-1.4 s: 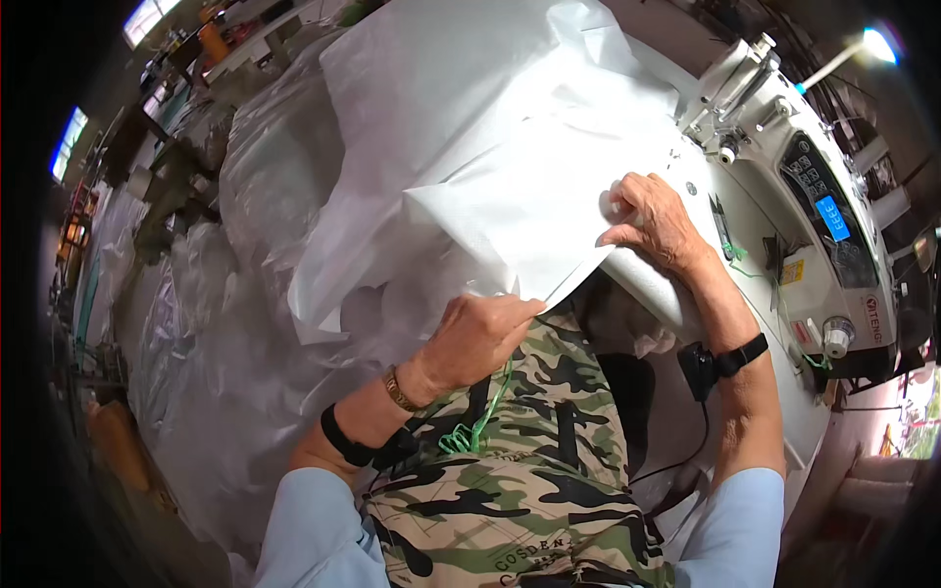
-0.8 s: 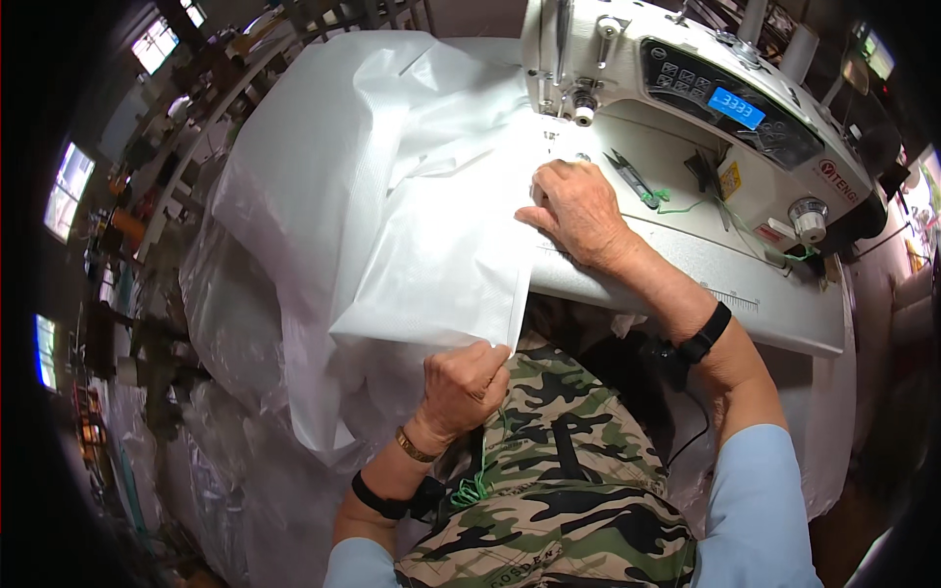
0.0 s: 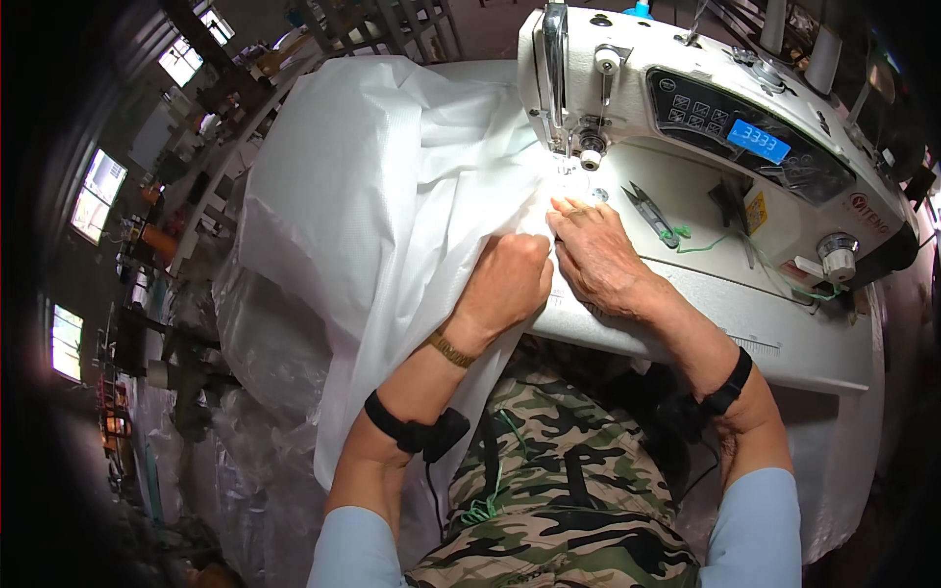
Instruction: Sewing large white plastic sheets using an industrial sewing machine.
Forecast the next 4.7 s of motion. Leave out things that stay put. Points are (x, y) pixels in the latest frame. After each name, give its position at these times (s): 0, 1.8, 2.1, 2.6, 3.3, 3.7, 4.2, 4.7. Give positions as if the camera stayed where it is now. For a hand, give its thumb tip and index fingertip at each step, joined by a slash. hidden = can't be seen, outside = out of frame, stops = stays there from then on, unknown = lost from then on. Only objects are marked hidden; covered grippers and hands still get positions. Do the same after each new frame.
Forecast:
large white woven plastic sheet: (397, 220) (382, 236) (382, 238) (401, 271) (431, 269) (411, 282) (379, 338) (368, 326)
clear plastic liner sheet: (265, 323) (265, 355) (262, 355) (253, 349) (242, 342) (235, 371) hidden hidden
left hand: (543, 256)/(533, 263) (506, 154)/(497, 138) (507, 153)/(497, 134) (381, 124)/(395, 96) (402, 189)/(379, 175) (359, 222)/(345, 217) (272, 372)/(261, 362) (464, 418)/(458, 390)
right hand: (556, 253)/(555, 216) (566, 231)/(566, 205) (568, 231)/(567, 204) (579, 240)/(576, 204) (578, 237)/(571, 206) (562, 233)/(565, 228) (574, 246)/(568, 234) (476, 335)/(468, 301)

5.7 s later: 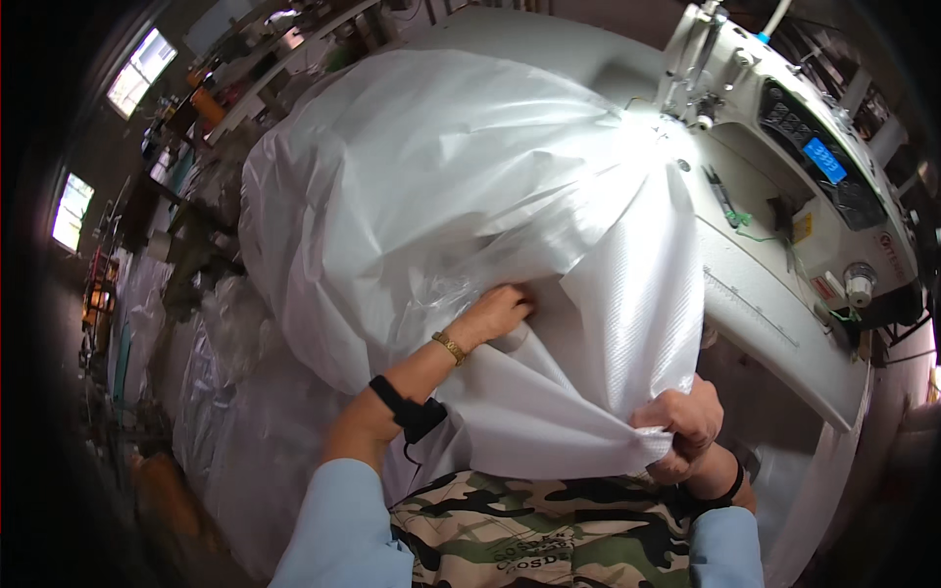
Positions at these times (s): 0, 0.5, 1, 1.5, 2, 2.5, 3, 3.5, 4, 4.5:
large white woven plastic sheet: (470, 235) (494, 195) (435, 205) (479, 175) (476, 169) (466, 191) (423, 208) (394, 218) (425, 244) (425, 244)
clear plastic liner sheet: (448, 301) (460, 290) (476, 275) (499, 254) (494, 261) (535, 298) (449, 353) (458, 351) (455, 358) (473, 342)
left hand: (527, 302)/(530, 297) (399, 278)/(405, 268) (421, 314)/(426, 301) (455, 249)/(479, 218) (482, 234)/(510, 217) (506, 311)/(517, 298) (278, 374)/(272, 354) (209, 355)/(201, 335) (324, 426)/(326, 411) (433, 408)/(435, 393)
right hand: (616, 449)/(626, 435) (633, 427)/(636, 414) (576, 421)/(575, 380) (545, 318)/(543, 305) (528, 228)/(516, 232) (502, 388)/(485, 385) (520, 359)/(511, 393) (573, 362)/(537, 332) (545, 289)/(523, 320) (586, 288)/(560, 308)

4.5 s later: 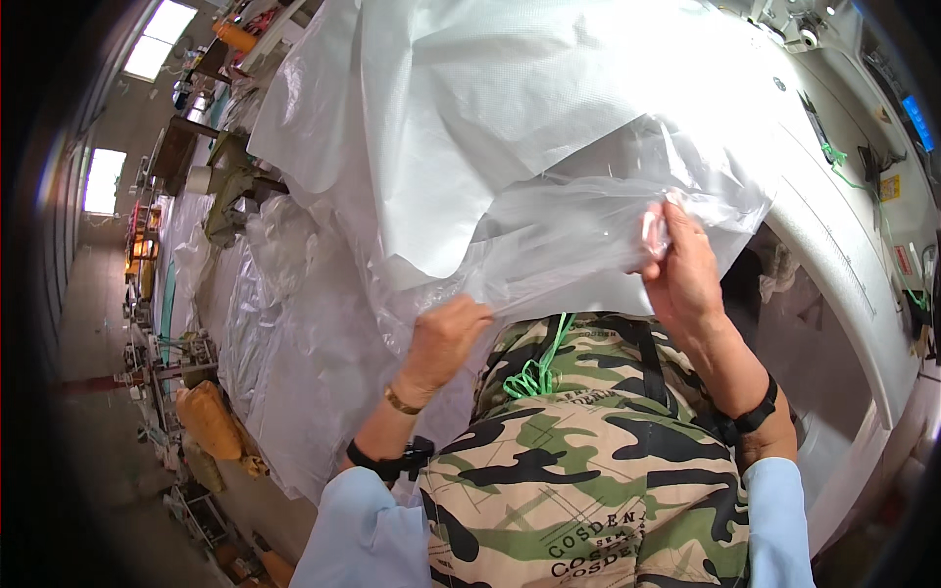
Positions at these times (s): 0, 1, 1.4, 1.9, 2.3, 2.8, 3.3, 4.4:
large white woven plastic sheet: (493, 110) (493, 110) (525, 56) (562, 53) (569, 40) (594, 79) (571, 70) (626, 73)
clear plastic liner sheet: (544, 243) (541, 255) (631, 226) (641, 202) (616, 193) (698, 190) (660, 207) (694, 202)
left hand: (489, 320)/(493, 303) (268, 289)/(269, 274) (595, 147)/(610, 89) (529, 149)/(561, 102) (486, 75)/(501, 54) (637, 243)/(634, 207) (594, 205)/(597, 177) (662, 196)/(644, 214)
right hand: (676, 195)/(647, 213) (648, 296)/(644, 267) (673, 236)/(659, 224) (656, 230)/(633, 223) (648, 219)/(631, 212) (658, 225)/(635, 201) (678, 246)/(672, 249) (626, 263)/(643, 253)

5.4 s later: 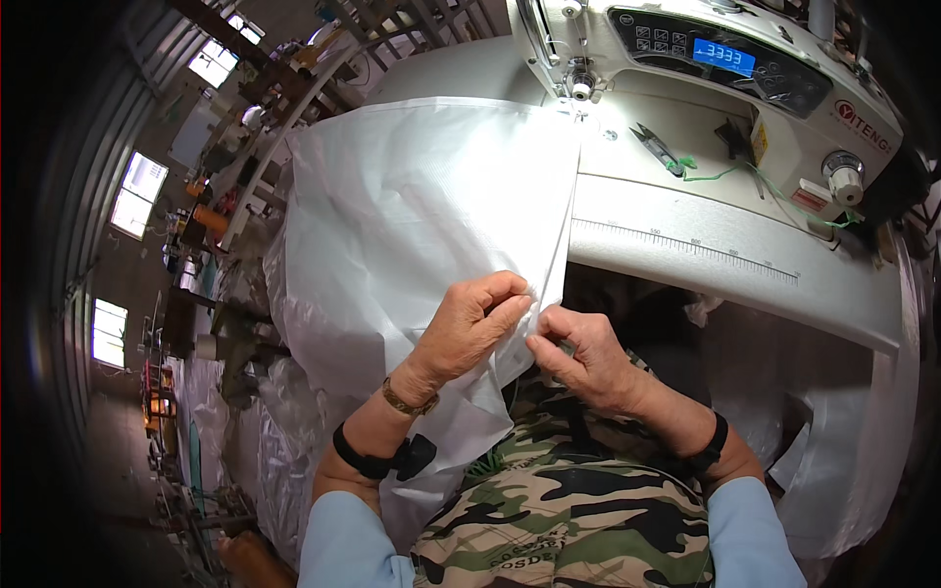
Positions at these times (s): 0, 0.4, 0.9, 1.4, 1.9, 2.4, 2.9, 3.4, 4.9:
large white woven plastic sheet: (426, 235) (427, 230) (415, 194) (422, 221) (404, 236) stops
left hand: (524, 299)/(528, 307) (522, 298)/(514, 312) (475, 236)/(463, 235) (476, 308)/(475, 307) (480, 308)/(476, 312) (483, 311)/(480, 310) (485, 308)/(480, 308) (483, 307)/(481, 308) (509, 283)/(501, 280)
right hand: (531, 344)/(541, 343) (508, 351)/(519, 347) (420, 297)/(414, 285) (449, 330)/(456, 325) (577, 177)/(572, 168) (575, 194)/(560, 182) (566, 196)/(556, 187) (593, 158)/(579, 152) (585, 154)/(568, 153)

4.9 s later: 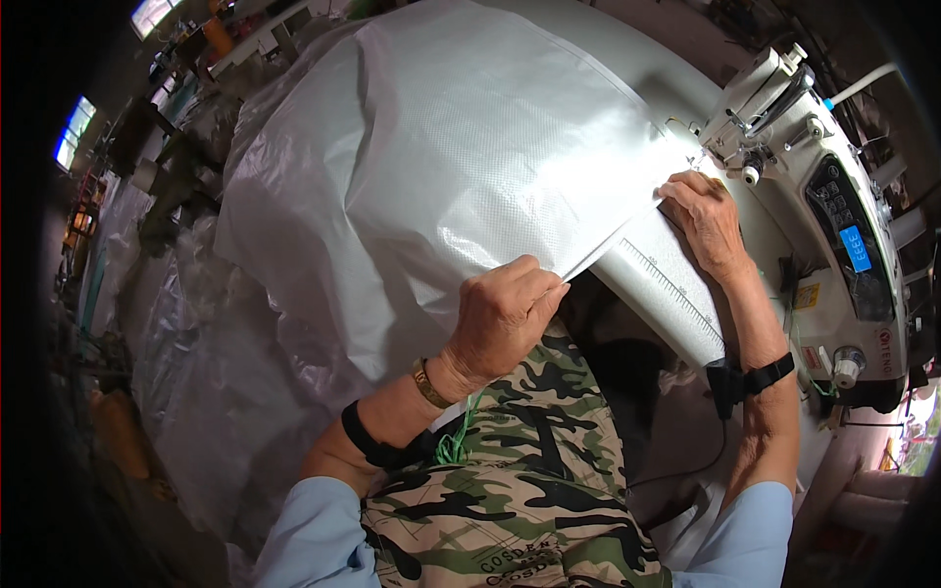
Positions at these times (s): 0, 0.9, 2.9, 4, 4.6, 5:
large white woven plastic sheet: (448, 169) (453, 179) (475, 188) (502, 176) (495, 175) (505, 172)
left hand: (562, 293)/(556, 286) (585, 326)/(600, 303) (591, 327)/(603, 307) (586, 314)/(597, 295) (588, 298)/(599, 281) (575, 310)/(594, 296)
right hand: (677, 202)/(666, 192) (673, 201)/(669, 196) (670, 203)/(677, 205) (655, 198)/(660, 199) (655, 191)/(660, 195) (654, 207)/(656, 193)

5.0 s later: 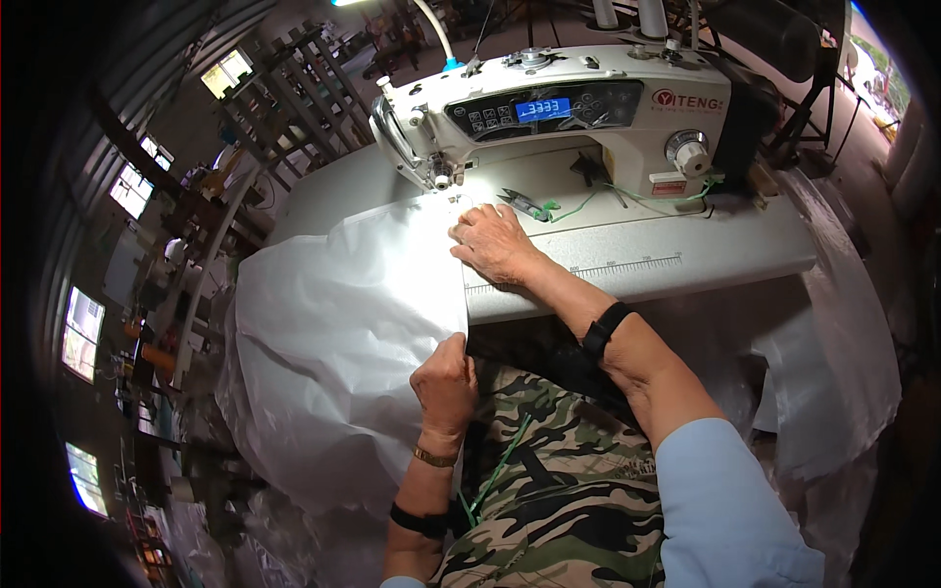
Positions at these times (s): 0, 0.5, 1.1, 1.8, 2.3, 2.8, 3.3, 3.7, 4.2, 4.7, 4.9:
large white woven plastic sheet: (353, 323) (346, 302) (345, 322) (352, 346) (391, 353) (383, 354) (364, 370) (358, 376) (363, 374) (376, 374) (376, 370)
clear plastic liner sheet: hidden hidden hidden (438, 422) (505, 392) (490, 382) (483, 402) (484, 388) (482, 398) (477, 401) (475, 405)
left hand: (462, 357)/(461, 339) (453, 292)/(449, 293) (431, 284)/(419, 261) (378, 292)/(374, 275) (381, 303)/(376, 282) (464, 399)/(439, 364) (428, 425)/(422, 440) (423, 423)/(425, 428) (449, 422)/(431, 440) (475, 437)/(475, 439) (467, 436)/(476, 429)
right hand: (456, 249)/(457, 237) (458, 254)/(459, 240) (468, 238)/(463, 220) (466, 437)/(463, 431) (592, 407)/(604, 400) (517, 399)/(527, 388) (491, 494)/(503, 480) (518, 372)/(512, 372) (511, 417)/(519, 425) (477, 488)/(496, 475) (477, 497)/(486, 482)

